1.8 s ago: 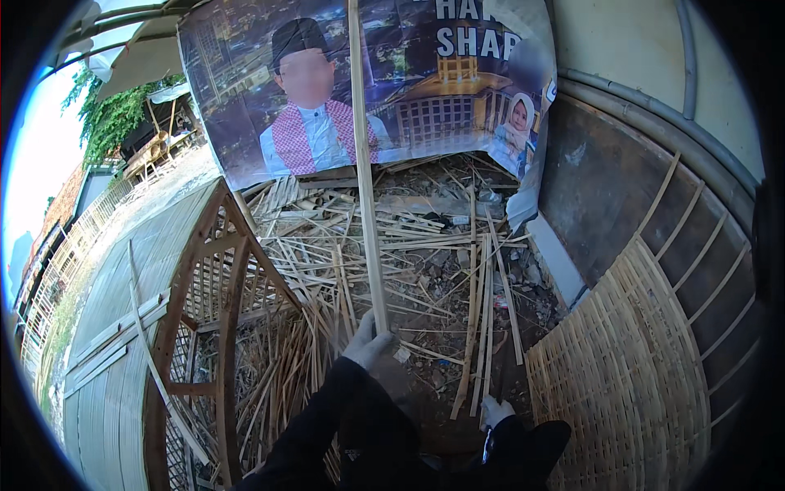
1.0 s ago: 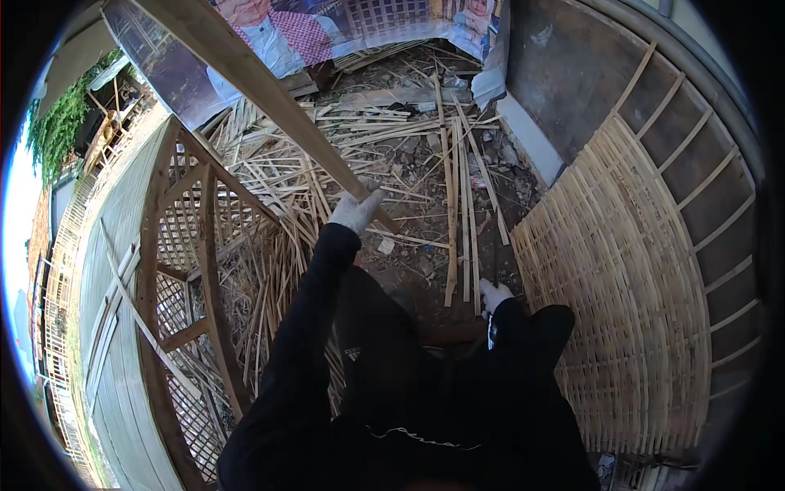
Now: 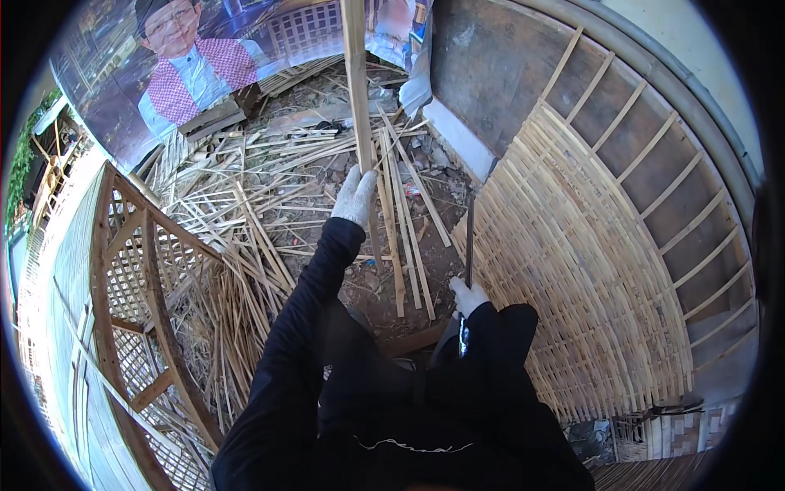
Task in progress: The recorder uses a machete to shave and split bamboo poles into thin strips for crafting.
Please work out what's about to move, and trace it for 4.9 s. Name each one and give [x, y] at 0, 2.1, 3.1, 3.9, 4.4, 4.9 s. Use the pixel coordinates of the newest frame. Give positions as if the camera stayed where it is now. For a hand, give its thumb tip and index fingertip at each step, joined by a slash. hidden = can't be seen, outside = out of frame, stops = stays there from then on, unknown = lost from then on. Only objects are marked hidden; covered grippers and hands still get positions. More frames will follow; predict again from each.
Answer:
long bamboo slat: [361, 117] [373, 177] [385, 174] [392, 156] [401, 144] [417, 151]
machete: [469, 260] [438, 52] [435, 23] [425, 0] [443, 1] [477, 14]
left hand: [373, 175]/[374, 172] [390, 232]/[391, 224] [396, 222]/[393, 214] [396, 199]/[390, 193] [410, 186]/[397, 188] [417, 199]/[411, 197]
right hand: [453, 277]/[453, 289] [445, 100]/[462, 56] [451, 79]/[452, 33] [432, 32]/[440, 19] [448, 43]/[464, 37] [469, 23]/[485, 42]

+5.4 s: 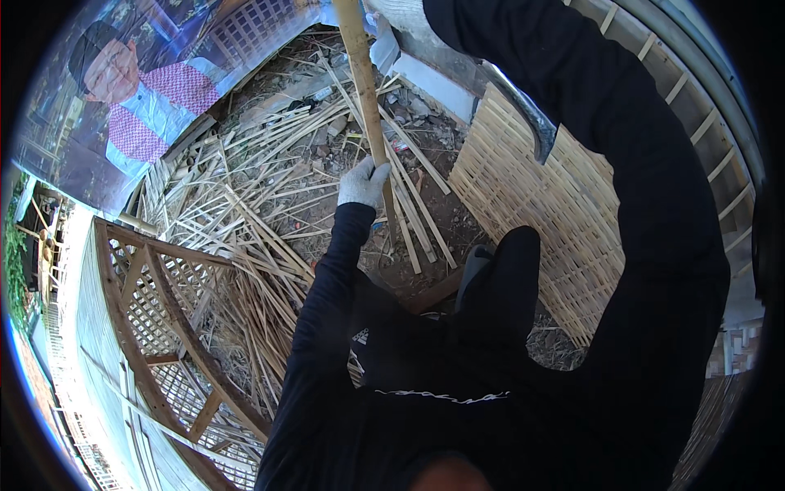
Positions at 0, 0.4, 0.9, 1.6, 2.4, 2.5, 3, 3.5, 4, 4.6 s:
long bamboo slat: [372, 123] [369, 130] [375, 122] [357, 139] [346, 137] [344, 138] [347, 106] [392, 123] [371, 137] [348, 154]
machete: [491, 71] [501, 67] [427, 63] [349, 70] [344, 105] [352, 130] [373, 175] [408, 184] [406, 222] [403, 238]
left hand: [387, 165]/[381, 165] [386, 167]/[381, 162] [390, 164]/[383, 162] [369, 156]/[362, 164] [359, 157]/[352, 160] [357, 159]/[346, 154] [352, 98]/[349, 98] [405, 93]/[401, 93] [394, 105]/[385, 101] [344, 90]/[345, 97]
right hand: [392, 6]/outside [396, 11]/[404, 5] outside [364, 92]/[370, 85] [360, 136]/[360, 121] [364, 152]/[368, 137] [375, 184]/[380, 192] [410, 196]/[417, 201] [411, 237]/[415, 241] [419, 251]/[420, 252]

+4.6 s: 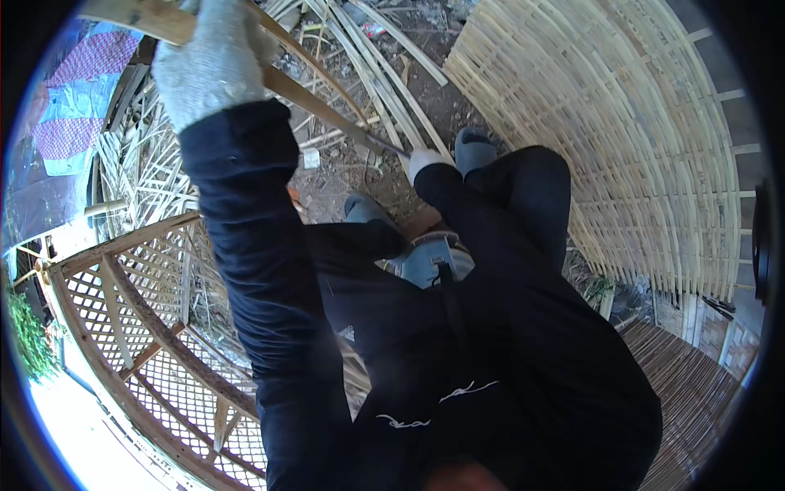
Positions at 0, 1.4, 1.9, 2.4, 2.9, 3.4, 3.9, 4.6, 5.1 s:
long bamboo slat: [264, 76] [29, 230] [85, 234] [142, 178] [148, 152] [150, 123] [163, 121] [184, 157] [186, 177]
machete: [392, 149] [396, 103] [427, 100] [455, 83] [449, 72] [454, 75] [439, 85] [434, 87] [426, 82]
right hand: [415, 164]/[417, 163] [395, 119]/[408, 120] [417, 123]/[421, 124] [434, 98]/[441, 112] [430, 91]/[431, 97] [438, 95]/[441, 104] [426, 107]/[434, 117] [421, 101]/[427, 111] [408, 103]/[414, 109]

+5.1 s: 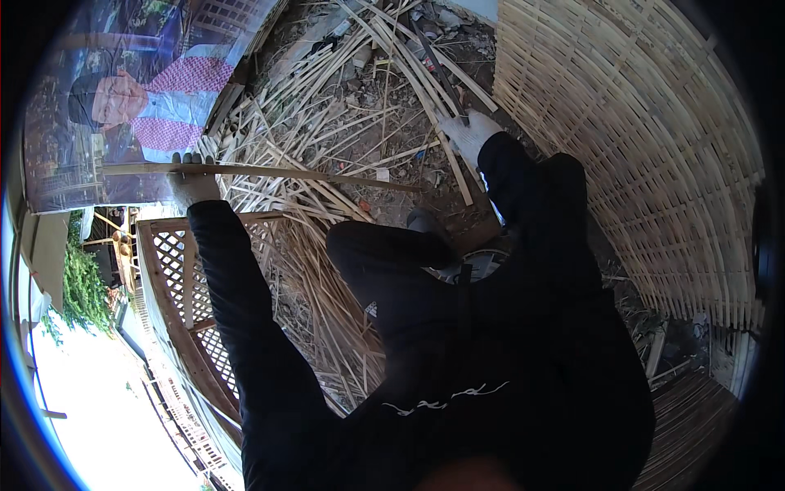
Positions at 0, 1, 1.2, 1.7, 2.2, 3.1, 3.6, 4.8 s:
long bamboo slat: [270, 172] [317, 120] [354, 109] [444, 58] [341, 106] [301, 144] [278, 111] [289, 48]
machete: [456, 104] [515, 75] [576, 79] [653, 57] [338, 17] [140, 179] [112, 110] outside
left hand: [168, 171]/[176, 154] [150, 242]/[153, 235] [181, 220]/[185, 213] [273, 140]/[286, 134] [350, 123]/[355, 110] [313, 159]/[309, 135] [293, 128]/[290, 118] [306, 61]/[303, 73]
right hand: [440, 122]/[451, 129] [495, 80]/[491, 84] [540, 70]/[531, 64] [584, 19]/[582, 17] [299, 108]/[307, 70] [176, 242]/[145, 163] [132, 129]/[124, 87] outside

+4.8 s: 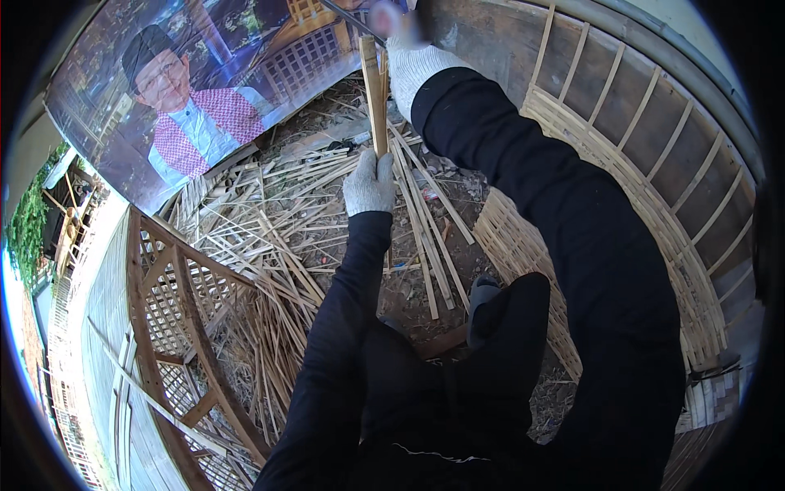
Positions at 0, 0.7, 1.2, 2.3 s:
long bamboo slat: [380, 141] [354, 137] [339, 147] [333, 147]
machete: [378, 38] [355, 96] [340, 117] [371, 201]
left hand: [388, 157]/[379, 164] [362, 145]/[356, 151] [344, 149]/[337, 148] [326, 71]/[330, 73]
right hand: [399, 70]/[402, 69] [364, 120]/[373, 106] [360, 139]/[363, 132] [380, 217]/[383, 211]

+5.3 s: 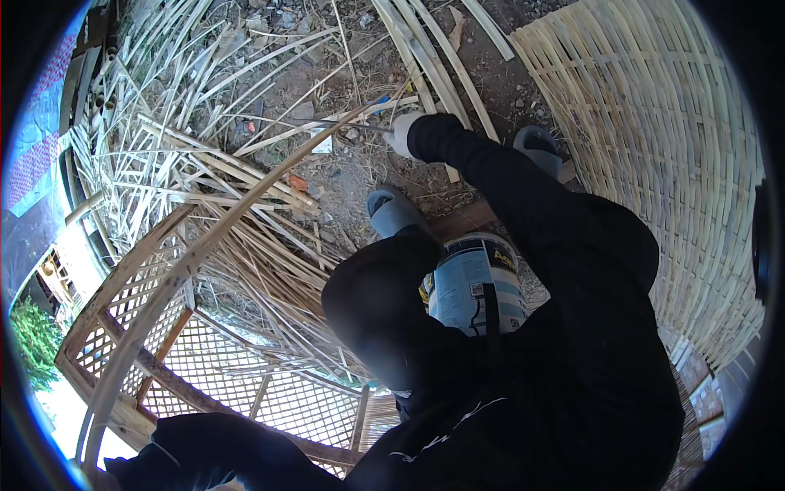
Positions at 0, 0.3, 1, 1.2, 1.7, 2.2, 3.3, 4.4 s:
long bamboo slat: hidden hidden [102, 127] [146, 63] [190, 431] [363, 128] [454, 138] outside
machete: [378, 129] [405, 151] [491, 148] [592, 230] [606, 322] [660, 369] [668, 370] [640, 395]
right hand: [384, 138]/[402, 140] [403, 167]/[417, 173] [475, 185]/[475, 186] [554, 249]/[551, 262] [589, 325]/[580, 322] [642, 366]/[637, 361] [670, 357]/[665, 359] [609, 404]/[604, 395]

